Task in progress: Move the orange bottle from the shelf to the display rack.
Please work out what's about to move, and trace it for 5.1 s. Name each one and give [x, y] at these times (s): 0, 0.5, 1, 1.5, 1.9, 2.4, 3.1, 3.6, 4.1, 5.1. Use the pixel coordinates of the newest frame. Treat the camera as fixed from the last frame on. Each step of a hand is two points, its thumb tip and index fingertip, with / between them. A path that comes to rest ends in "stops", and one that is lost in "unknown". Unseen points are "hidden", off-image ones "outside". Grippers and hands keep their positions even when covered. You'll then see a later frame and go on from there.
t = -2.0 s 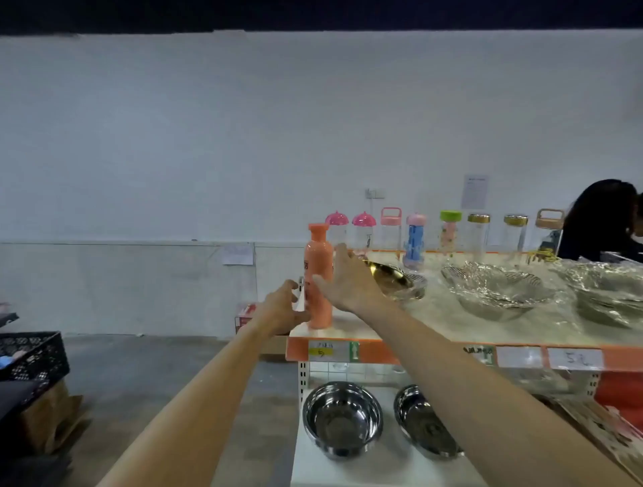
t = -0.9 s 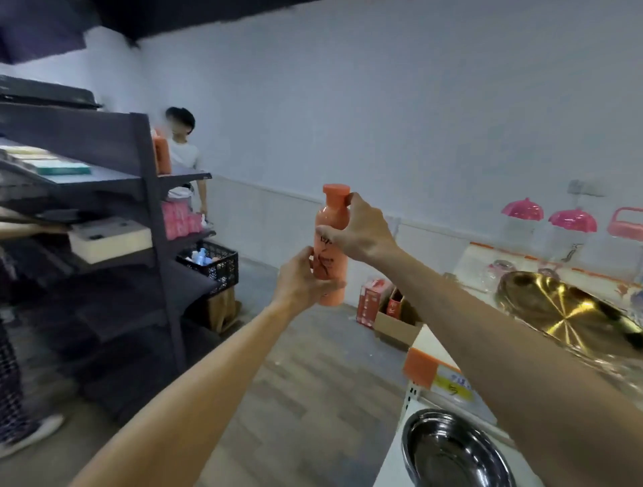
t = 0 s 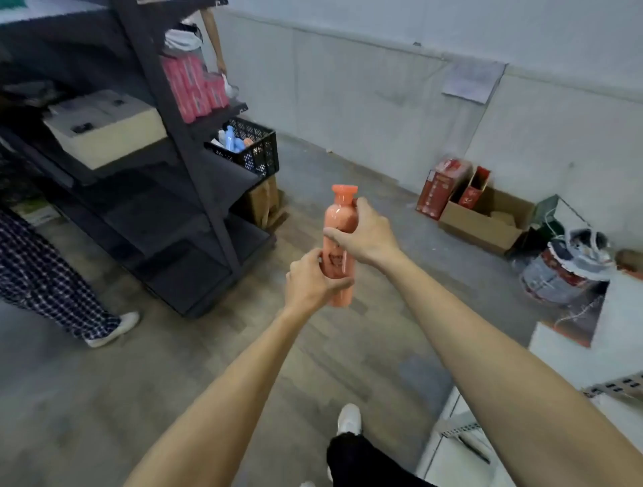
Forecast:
orange shampoo bottle: [340, 246] [360, 258] [354, 215] [342, 151] [339, 139] [336, 111] [305, 85] [250, 90] [239, 94] outside
left hand: [356, 277]/[335, 264] [372, 272]/[354, 269] [364, 222]/[351, 222] [349, 156]/[340, 158] [346, 141]/[337, 144] [343, 112]/[333, 115] [312, 85]/[304, 91] [259, 84]/[251, 93] [243, 85]/[242, 95] outside
right hand: [325, 230]/[344, 215] [349, 244]/[359, 238] [347, 205]/[356, 203] [337, 144]/[346, 144] [335, 133]/[342, 135] [330, 105]/[336, 107] [299, 80]/[302, 81] [242, 84]/[237, 86] [233, 90]/[225, 93] outside

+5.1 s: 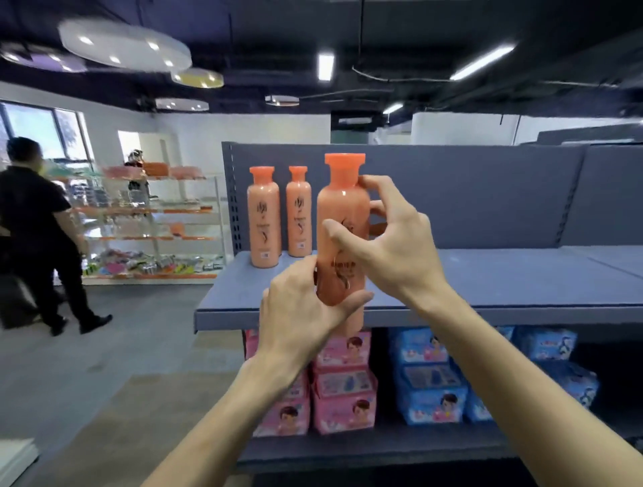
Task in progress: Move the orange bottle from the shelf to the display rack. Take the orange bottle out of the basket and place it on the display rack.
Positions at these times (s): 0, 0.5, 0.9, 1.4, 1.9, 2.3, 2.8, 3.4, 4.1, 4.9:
orange shampoo bottle: [342, 244] [302, 242] [299, 230] [302, 225] [303, 224] [300, 220] stops
left hand: [376, 293]/[336, 283] [321, 267]/[286, 260] [310, 254]/[281, 238] [308, 246]/[284, 237] [308, 244]/[286, 236] [301, 243]/[283, 237] [305, 232]/[288, 221] [407, 358]/[393, 336] outside outside
right hand: [328, 221]/[353, 185] [283, 220]/[299, 190] [284, 219]/[296, 187] [290, 213]/[300, 187] [291, 212]/[301, 186] [292, 220]/[310, 183] [316, 216]/[319, 192] [426, 338]/[422, 319] outside outside

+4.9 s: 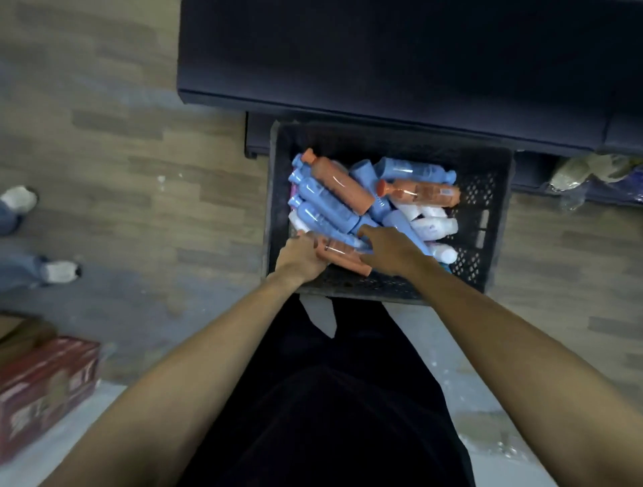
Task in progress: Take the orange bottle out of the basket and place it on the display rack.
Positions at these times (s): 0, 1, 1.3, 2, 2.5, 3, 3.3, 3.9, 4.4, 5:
orange shampoo bottle: [339, 254] [325, 247] [331, 235] [333, 85] hidden hidden hidden hidden hidden hidden
left hand: [327, 260]/[319, 247] [302, 263]/[299, 254] [308, 266]/[304, 257] [348, 185]/[335, 134] unknown
right hand: [361, 255]/[363, 238] [334, 249]/[332, 240] [326, 243]/[337, 227] [312, 132]/[344, 41] unknown

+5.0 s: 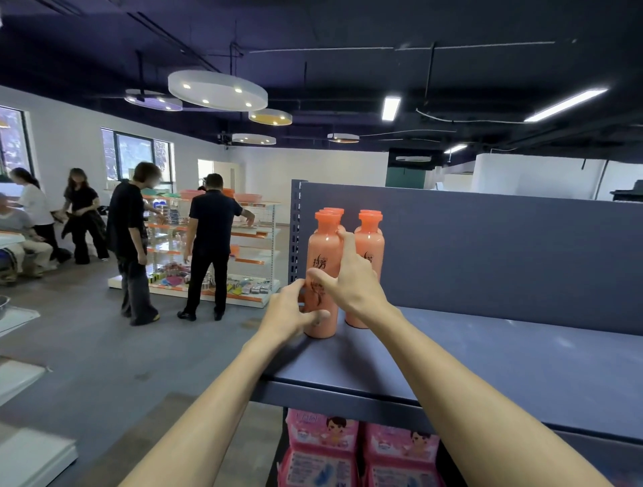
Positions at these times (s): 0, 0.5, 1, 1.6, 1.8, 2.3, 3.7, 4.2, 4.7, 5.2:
orange shampoo bottle: [323, 274] [326, 275] [308, 272] stops
orange shampoo bottle: outside outside outside outside outside outside outside outside outside [434, 359]
left hand: [329, 313]/[314, 288] [325, 311]/[312, 286] [318, 319]/[302, 288] [478, 344]/[463, 308] [593, 422]/[565, 380] outside outside outside outside [433, 420]/[408, 357]
right hand: [313, 267]/[340, 229] [308, 267]/[334, 231] [325, 280]/[348, 235] [491, 312]/[501, 274] [616, 412]/[615, 354] outside outside outside outside [421, 349]/[436, 279]

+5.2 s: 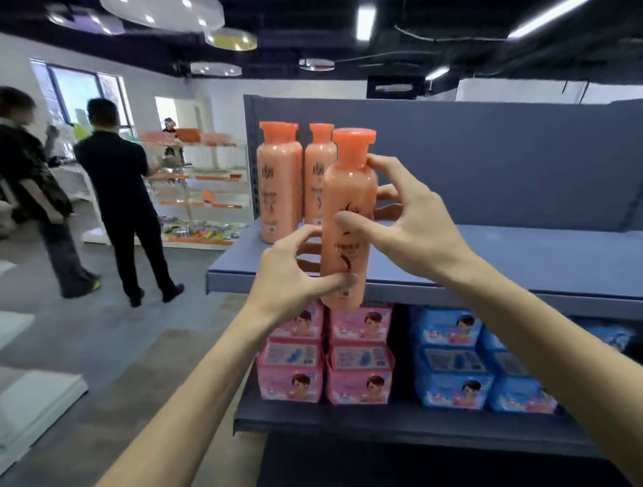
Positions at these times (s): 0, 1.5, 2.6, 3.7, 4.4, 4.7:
orange shampoo bottle: [348, 221] [319, 188] [319, 180] stops
left hand: [356, 277]/[340, 235] [321, 218]/[304, 208] [552, 353]/[545, 328] outside outside outside
right hand: [341, 218]/[356, 160] [309, 176]/[326, 146] [550, 342]/[558, 321] outside outside outside

